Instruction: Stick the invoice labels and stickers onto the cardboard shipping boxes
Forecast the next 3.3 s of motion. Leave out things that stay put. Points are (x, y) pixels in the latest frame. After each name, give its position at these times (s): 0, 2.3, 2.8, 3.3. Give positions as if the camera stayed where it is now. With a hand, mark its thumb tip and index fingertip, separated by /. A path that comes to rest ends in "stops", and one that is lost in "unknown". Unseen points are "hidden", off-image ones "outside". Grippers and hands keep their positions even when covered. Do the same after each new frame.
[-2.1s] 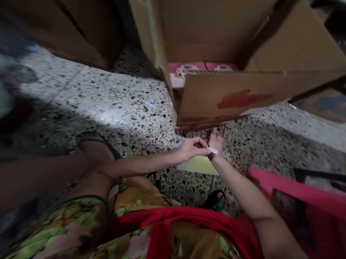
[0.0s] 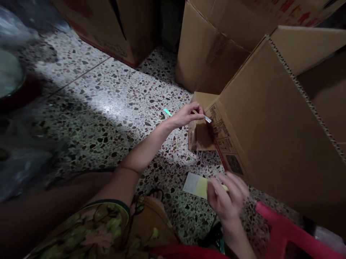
small white sticker: (208, 119) (222, 117) (220, 111) (220, 111)
left hand: (205, 117)/(201, 117) (221, 105)/(222, 96) (184, 168)/(185, 167) (192, 176)/(195, 177)
right hand: (208, 174)/(208, 167) (209, 134)/(217, 118) (203, 185)/(205, 179) (199, 179)/(198, 181)

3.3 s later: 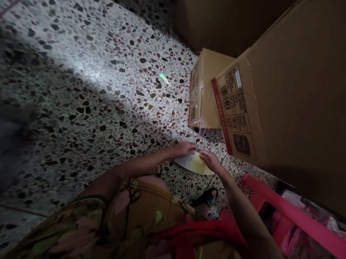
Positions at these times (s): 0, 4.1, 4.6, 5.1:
long blue label strip: hidden (194, 171) (182, 139) (170, 130)
left hand: (193, 153)/(196, 153) (172, 138)/(172, 132) (149, 129)/(149, 123) unknown
right hand: (200, 156)/(198, 157) (238, 181)/(239, 182) (215, 141)/(215, 144) (213, 137)/(213, 140)

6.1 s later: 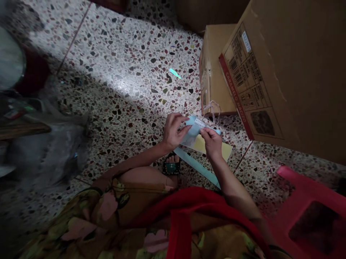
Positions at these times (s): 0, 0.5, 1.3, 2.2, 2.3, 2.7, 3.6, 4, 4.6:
long blue label strip: (197, 127) (197, 132) (198, 148) (206, 139) stops
small white sticker: hidden hidden (205, 106) (189, 71) (194, 69) (203, 57) (208, 54) (208, 53) hidden
left hand: (194, 127)/(191, 121) (197, 126)/(196, 127) (200, 111)/(202, 103) (189, 71)/(189, 74) (193, 64)/(192, 67) (202, 54)/(202, 55) (208, 51)/(207, 51) (210, 54)/(208, 52) (210, 39)/(212, 37)
right hand: (201, 129)/(200, 130) (199, 129)/(196, 131) (219, 107)/(210, 111) (208, 83)/(210, 83) (208, 79)/(211, 76) (208, 80)/(210, 77) (210, 81)/(210, 80) (211, 82)/(209, 78) (210, 81)/(209, 81)

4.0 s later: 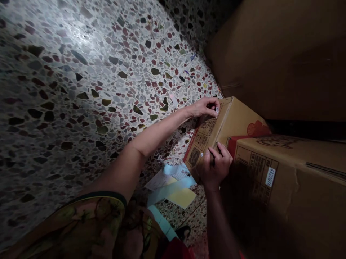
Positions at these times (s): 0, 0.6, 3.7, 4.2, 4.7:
large open cardboard box: (292, 198) (292, 198) (309, 180) (259, 162) (259, 162)
left hand: (218, 117)/(217, 110) (224, 101)/(225, 96) unknown
right hand: (208, 152)/(209, 148) (208, 152)/(206, 149) (239, 198)/(230, 177) (206, 198)/(201, 190) (195, 199)/(190, 192)

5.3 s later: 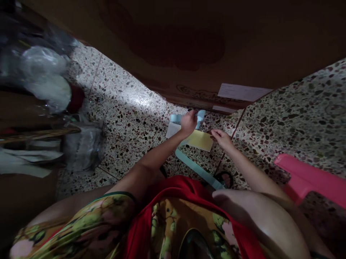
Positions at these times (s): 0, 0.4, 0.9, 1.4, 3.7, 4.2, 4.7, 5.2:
large open cardboard box: (189, 50) (189, 50) (189, 50) (189, 50) hidden hidden (133, 41) (133, 41)
long blue label strip: (192, 124) (200, 137) (211, 139) (228, 146) (231, 126) stops
left hand: (195, 119)/(198, 116) (195, 151)/(194, 143) (207, 121)/(208, 126) (219, 133)/(226, 134) unknown
right hand: (210, 129)/(208, 132) (202, 133)/(202, 129) (211, 150)/(210, 144) (235, 160)/(229, 155) unknown

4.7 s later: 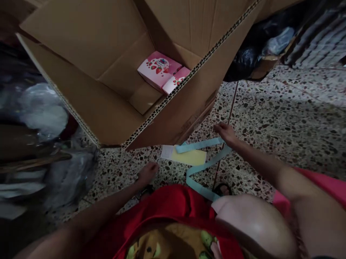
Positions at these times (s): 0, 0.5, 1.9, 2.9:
small white sticker: hidden hidden (186, 144) (178, 135)
left hand: (163, 159)/(160, 163) (205, 150)/(206, 147) (188, 143)/(186, 146) (177, 139)/(176, 139)
right hand: (214, 124)/(213, 128) (219, 143)/(208, 149) (199, 138)/(200, 126) (186, 139)/(179, 131)

